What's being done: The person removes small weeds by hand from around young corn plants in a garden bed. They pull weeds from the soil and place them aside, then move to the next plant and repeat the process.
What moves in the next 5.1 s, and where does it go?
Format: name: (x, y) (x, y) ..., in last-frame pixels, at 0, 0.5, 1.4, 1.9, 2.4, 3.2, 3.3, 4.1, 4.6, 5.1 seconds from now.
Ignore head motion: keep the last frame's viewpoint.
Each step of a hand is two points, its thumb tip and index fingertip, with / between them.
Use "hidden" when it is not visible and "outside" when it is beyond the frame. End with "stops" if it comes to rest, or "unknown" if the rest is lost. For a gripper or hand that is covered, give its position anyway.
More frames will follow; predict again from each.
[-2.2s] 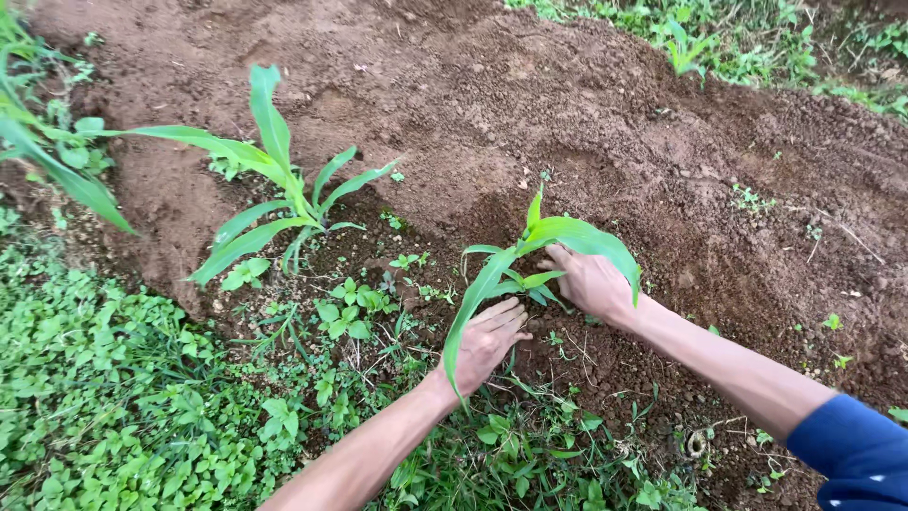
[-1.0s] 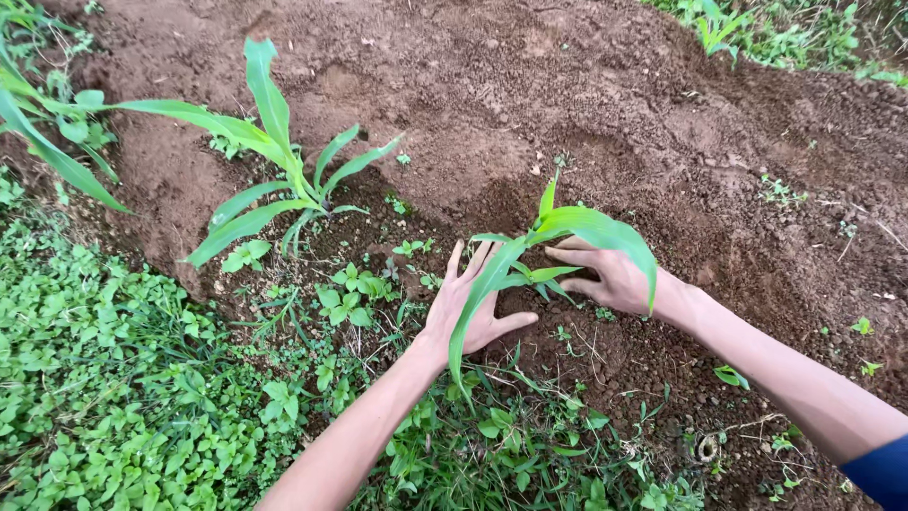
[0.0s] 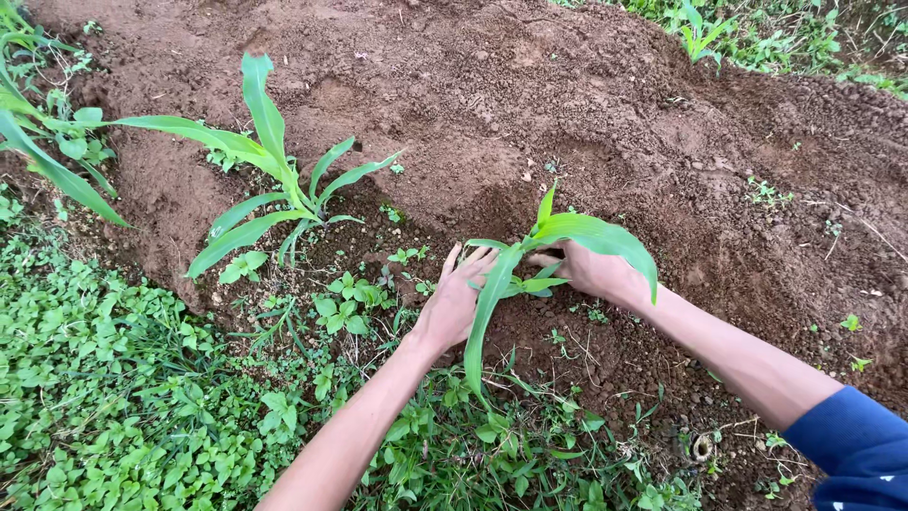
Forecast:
left hand: (498, 296)/(507, 263) (510, 274)/(502, 262) (499, 272)/(497, 262) (483, 290)/(490, 269) (475, 306)/(479, 295) (480, 302)/(484, 293) (476, 298)/(480, 293) (481, 285)/(483, 287) (506, 282)/(507, 279) (497, 267)/(497, 270)
right hand: (580, 255)/(564, 255) (563, 255)/(543, 246) (569, 274)/(556, 265) (564, 280)/(570, 270) (543, 301)/(551, 287) (550, 301)/(555, 302) (553, 299)/(554, 299) (553, 270)/(561, 263) (519, 257)/(533, 248) (546, 267)/(553, 267)

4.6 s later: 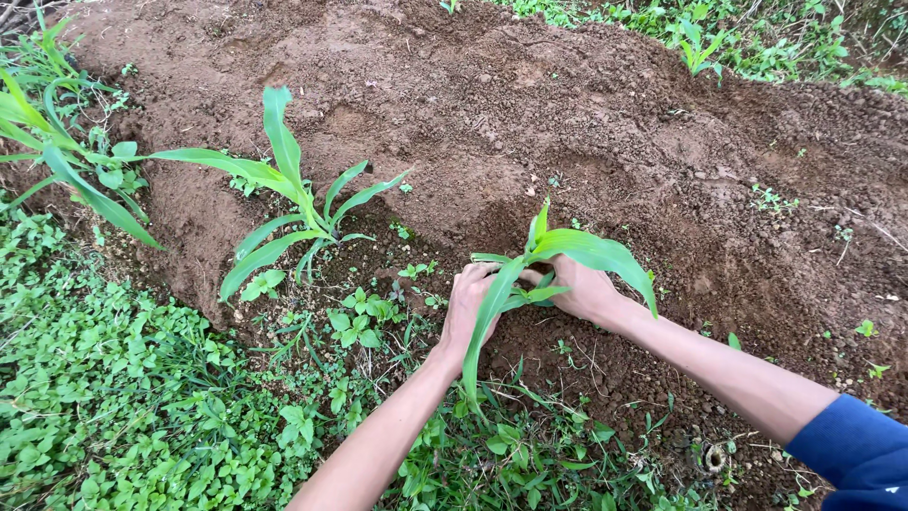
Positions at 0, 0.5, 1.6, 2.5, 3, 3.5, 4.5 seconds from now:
left hand: (509, 293)/(510, 290) (501, 279)/(501, 282) (523, 311)/(510, 264) (535, 338)/(507, 269) (538, 340)/(508, 268) (537, 332)/(507, 265) (453, 269)/(406, 255)
right hand: (520, 269)/(535, 260) (547, 278)/(555, 278) (549, 287)/(542, 269) (572, 306)/(570, 291) (575, 299)/(579, 293) (573, 280)/(557, 270) (551, 299)/(540, 262)

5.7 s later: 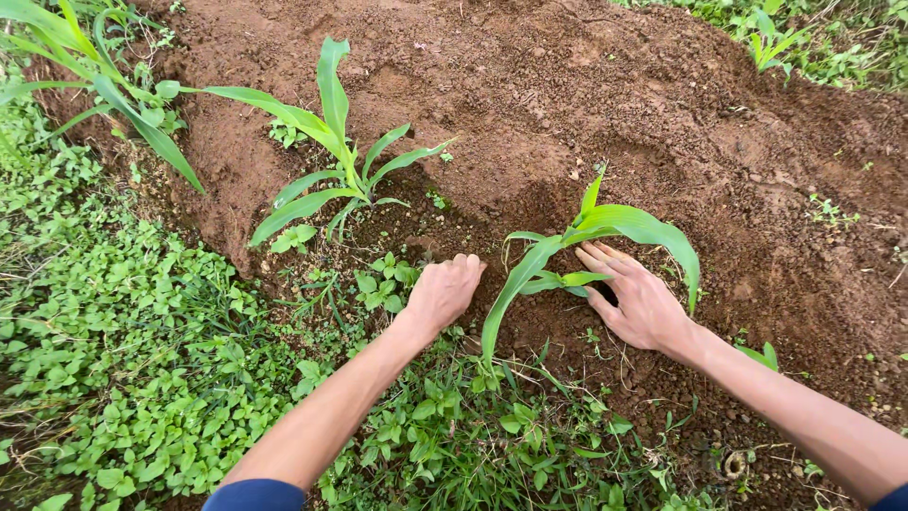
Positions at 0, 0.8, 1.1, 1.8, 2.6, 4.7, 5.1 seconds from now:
left hand: (478, 274)/(467, 278) (510, 254)/(511, 252) (471, 256)/(479, 256) (526, 258)/(482, 234) (405, 270)/(389, 246) (330, 201)/(323, 207) (332, 187)/(333, 164)
right hand: (588, 293)/(577, 250) (589, 292)/(577, 250) (590, 291)/(578, 252) (589, 294)/(575, 257) (590, 295)/(575, 259) (592, 199)/(595, 199) (364, 239)/(375, 231)

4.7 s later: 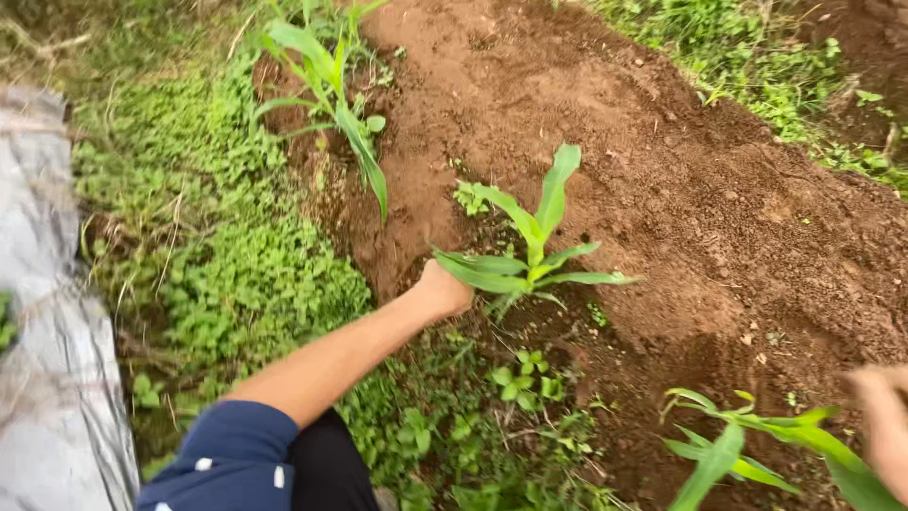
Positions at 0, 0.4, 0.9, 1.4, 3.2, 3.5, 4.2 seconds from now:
left hand: (487, 265)/(476, 267) (485, 247)/(495, 227) (464, 261)/(464, 254) (429, 274)/(425, 276) (436, 278)/(439, 288) (452, 247)/(473, 213) (507, 251)/(518, 247)
right hand: (802, 375)/(800, 371) (532, 327)/(536, 316) (537, 315)/(539, 304) (541, 313)/(540, 318) (536, 310)/(534, 292) (537, 308)/(537, 302) (534, 289)/(539, 282)

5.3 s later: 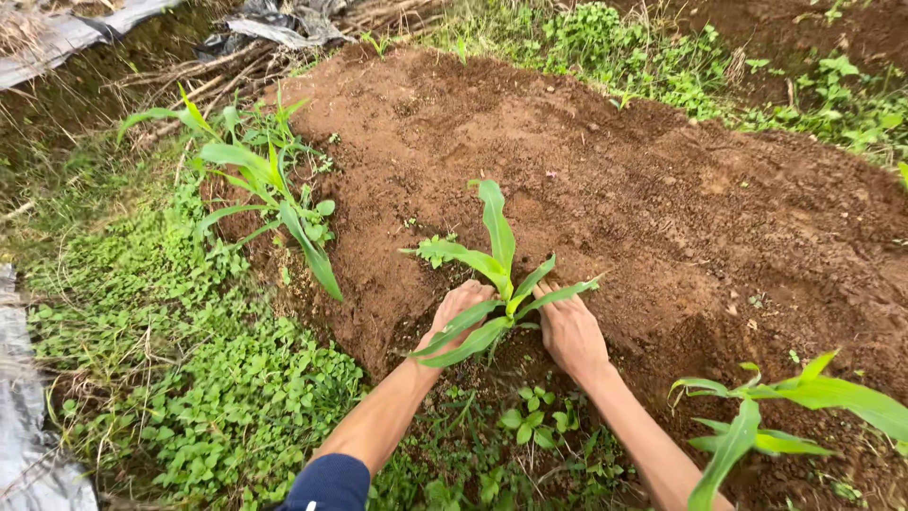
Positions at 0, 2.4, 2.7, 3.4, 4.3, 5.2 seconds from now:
left hand: (490, 305)/(486, 300) (472, 305)/(492, 283) (507, 311)/(515, 288) (499, 312)/(512, 298) (515, 339)/(510, 306) (496, 331)/(496, 317)
right hand: (545, 319)/(534, 290) (560, 313)/(571, 276) (558, 319)/(567, 289) (554, 333)/(543, 305) (545, 333)/(543, 315) (556, 335)/(547, 315)

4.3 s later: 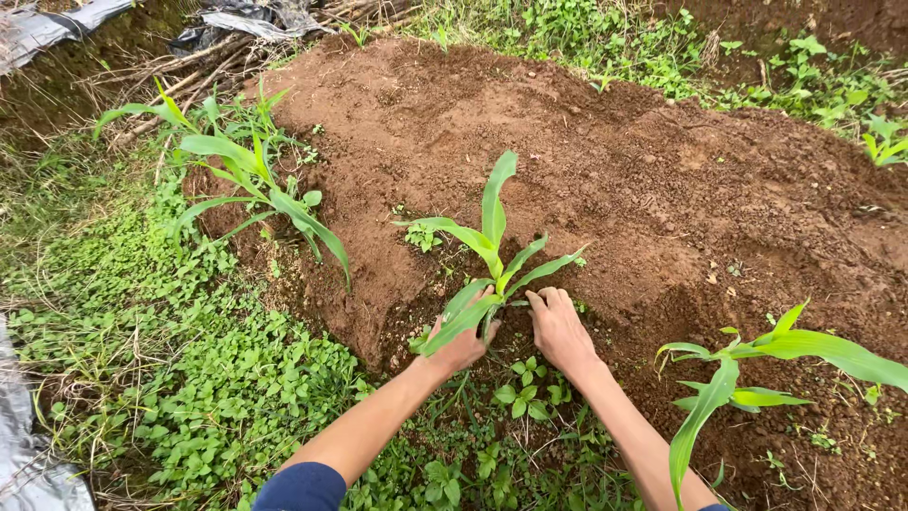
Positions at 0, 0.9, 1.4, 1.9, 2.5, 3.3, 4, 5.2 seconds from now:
left hand: (503, 321)/(497, 290) (484, 314)/(484, 302) (447, 297)/(449, 280) (443, 299)/(481, 279) (487, 295)/(488, 280) (485, 273)/(484, 281) (476, 287)/(488, 276) (473, 294)/(473, 305)
right hand: (532, 314)/(530, 297) (542, 314)/(533, 295) (529, 322)/(535, 314) (510, 322)/(529, 292) (518, 319)/(525, 308) (518, 318)/(523, 302) (533, 301)/(535, 303) (524, 301)/(530, 290)

